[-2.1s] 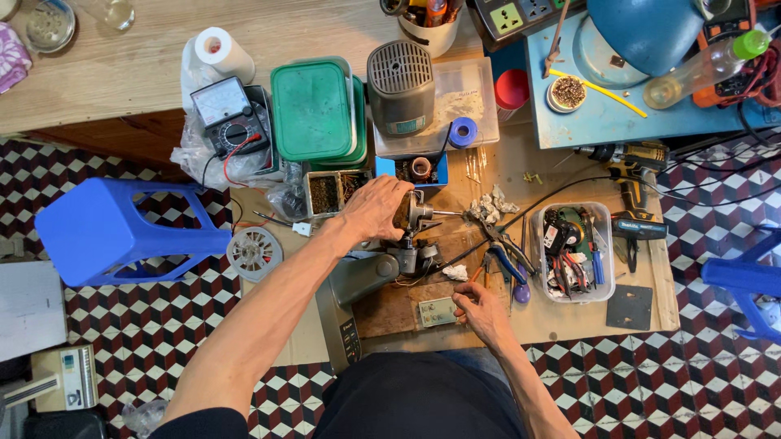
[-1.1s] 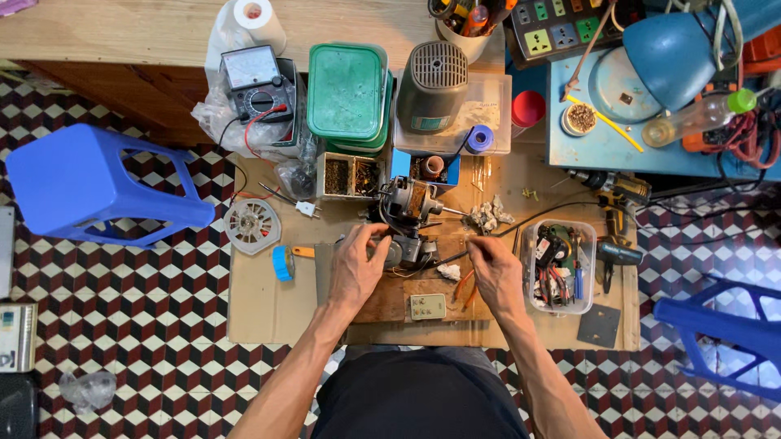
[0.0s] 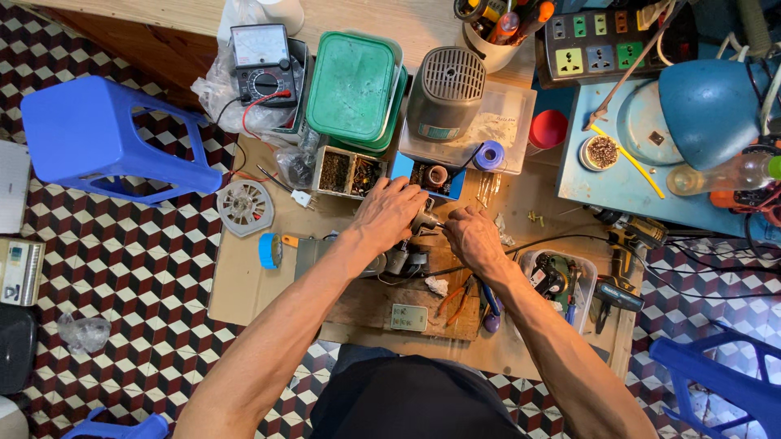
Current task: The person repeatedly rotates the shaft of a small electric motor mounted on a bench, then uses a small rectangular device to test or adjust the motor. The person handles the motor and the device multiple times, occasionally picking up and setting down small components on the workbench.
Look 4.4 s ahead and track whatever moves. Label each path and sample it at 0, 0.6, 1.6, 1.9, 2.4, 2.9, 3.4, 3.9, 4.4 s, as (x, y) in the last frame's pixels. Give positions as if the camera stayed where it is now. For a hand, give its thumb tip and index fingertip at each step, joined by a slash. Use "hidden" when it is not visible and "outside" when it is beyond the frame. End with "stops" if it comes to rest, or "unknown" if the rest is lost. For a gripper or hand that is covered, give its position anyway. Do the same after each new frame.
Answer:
gray fan body with exposed motor and shaft: (419, 216) (421, 214) (419, 215) (424, 214) (382, 186) stops
crumpled white tissue: (437, 285) (437, 285) (437, 285) (437, 285) (437, 285) (437, 285) (416, 274) (470, 319) (471, 339)
left hand: (407, 233)/(425, 194) (405, 234)/(427, 193) (406, 232)/(428, 189) (412, 232)/(428, 185) (366, 297)/(357, 278) (346, 362)/(339, 352) (341, 372)/(331, 359) (441, 286)/(455, 285) (432, 278)/(430, 276)
right hand: (443, 232)/(449, 232) (447, 230)/(448, 226) (470, 232)/(483, 205) (506, 290)/(531, 267) (493, 273)/(500, 252) (511, 249)/(475, 256) (416, 276)/(415, 257) (449, 279)/(443, 278) (454, 294)/(454, 288)

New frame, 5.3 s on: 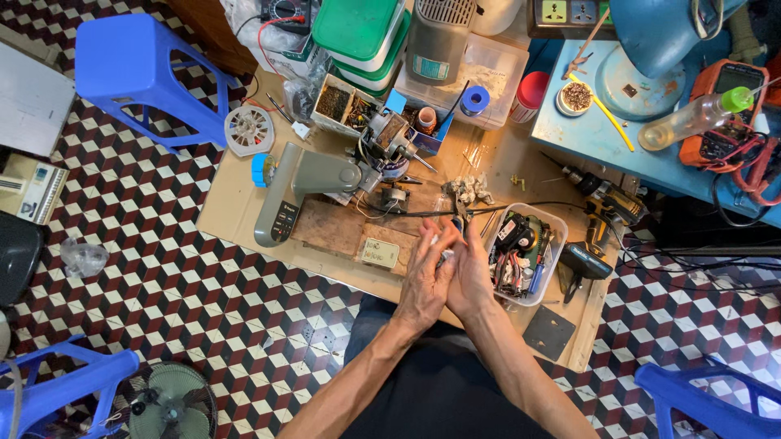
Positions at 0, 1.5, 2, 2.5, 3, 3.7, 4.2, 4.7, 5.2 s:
crumpled white tissue: (445, 255) hidden (382, 246) (422, 246) hidden hidden hidden hidden (438, 185)
left hand: (451, 258)/(451, 235) (438, 248)/(447, 236) (419, 238)/(418, 232) (376, 238)/(423, 233) (389, 243)/(427, 241) (425, 258)/(426, 238) (408, 255)/(415, 251) (411, 256)/(419, 259) (365, 262)/(370, 260)
right hand: (480, 226)/(441, 219) (455, 211)/(441, 212) (435, 229)/(424, 231) (461, 239)/(461, 246) (411, 262)/(410, 241) (424, 247)/(424, 221) (416, 275)/(403, 253) (423, 260)/(421, 253) (457, 200)/(459, 180)

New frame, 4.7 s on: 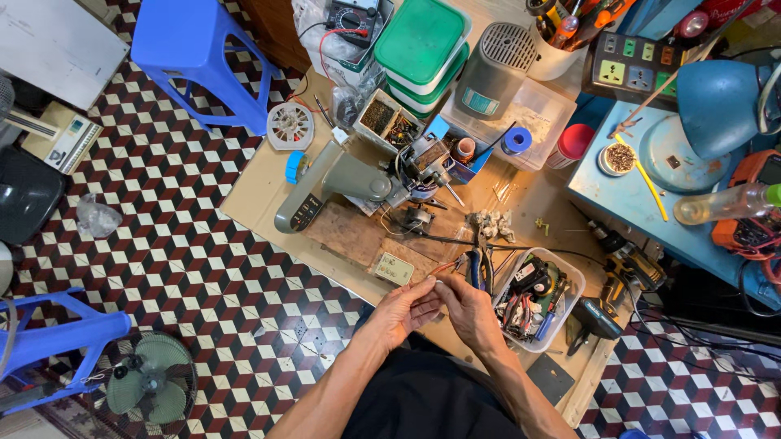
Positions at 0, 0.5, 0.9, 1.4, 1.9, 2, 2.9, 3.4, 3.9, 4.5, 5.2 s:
small rectangular remote control: (394, 270) (394, 270) (394, 270) (418, 290) (434, 301) (430, 303) (429, 315) stops
left hand: (428, 280)/(434, 284) (381, 277)/(386, 275) (353, 279)/(354, 266) (382, 273)/(385, 262) (440, 294)/(447, 295) (439, 292)/(447, 292) (354, 226)/(358, 219) (359, 232)/(363, 224) (389, 255)/(390, 241) (386, 268)/(387, 254) (386, 269)/(388, 254)
right hand: (440, 287)/(439, 279) (482, 233)/(487, 213) (437, 299)/(447, 272) (412, 304)/(436, 286) (453, 308)/(456, 301) (452, 306)/(448, 300) (444, 309)/(435, 307) (447, 312)/(437, 308) stops

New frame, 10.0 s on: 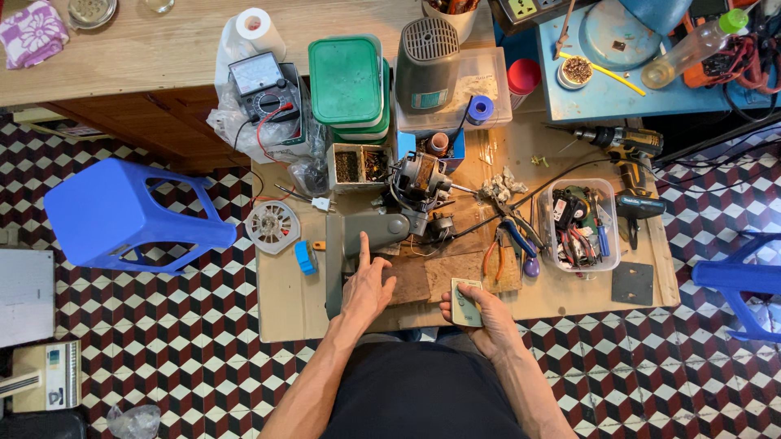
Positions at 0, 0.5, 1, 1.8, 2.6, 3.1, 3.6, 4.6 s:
small rectangular remote control: (466, 302) (466, 302) (465, 302) (466, 309) (416, 297) (412, 308) (438, 290) (451, 259)
left hand: (393, 282)/(385, 266) (392, 283)/(384, 268) (392, 283)/(386, 267) (400, 281)/(392, 266) (370, 338)/(363, 339) (384, 368)/(383, 369) (392, 384)/(392, 383) (383, 324)/(382, 319)
right hand: (464, 285)/(453, 289) (464, 286)/(453, 289) (463, 285)/(452, 288) (474, 296)/(465, 298) (428, 270)/(426, 277) (415, 275)/(414, 280) (431, 272)/(429, 275) (485, 260)/(478, 264)

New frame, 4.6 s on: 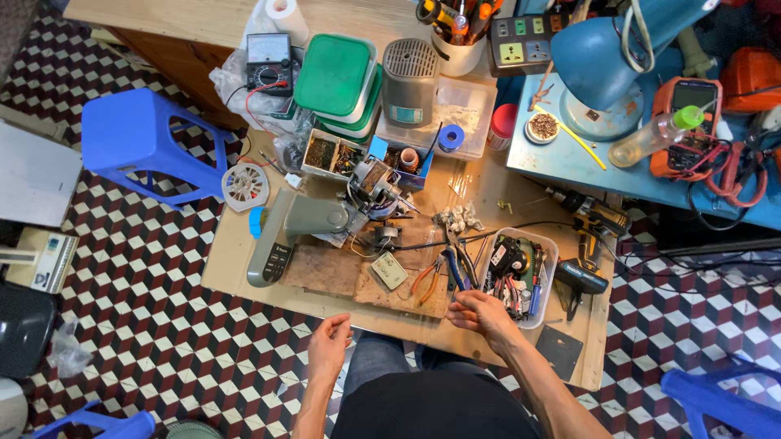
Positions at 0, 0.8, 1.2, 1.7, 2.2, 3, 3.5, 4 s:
gray fan body with exposed motor and shaft: (373, 180) (373, 180) (402, 202) (384, 222) (376, 235) stops
left hand: (346, 322)/(349, 317) (367, 221)/(369, 220) (372, 183)/(370, 183) (362, 206)/(361, 208) (353, 214)/(338, 230) (345, 209)/(331, 228) (346, 223)/(343, 230) (347, 212)/(337, 228)
right hand: (463, 296)/(457, 298) (510, 347)/(500, 344) (472, 283)/(463, 284) (429, 254)/(423, 268) (421, 261)/(421, 286) (424, 268)/(408, 291) stops

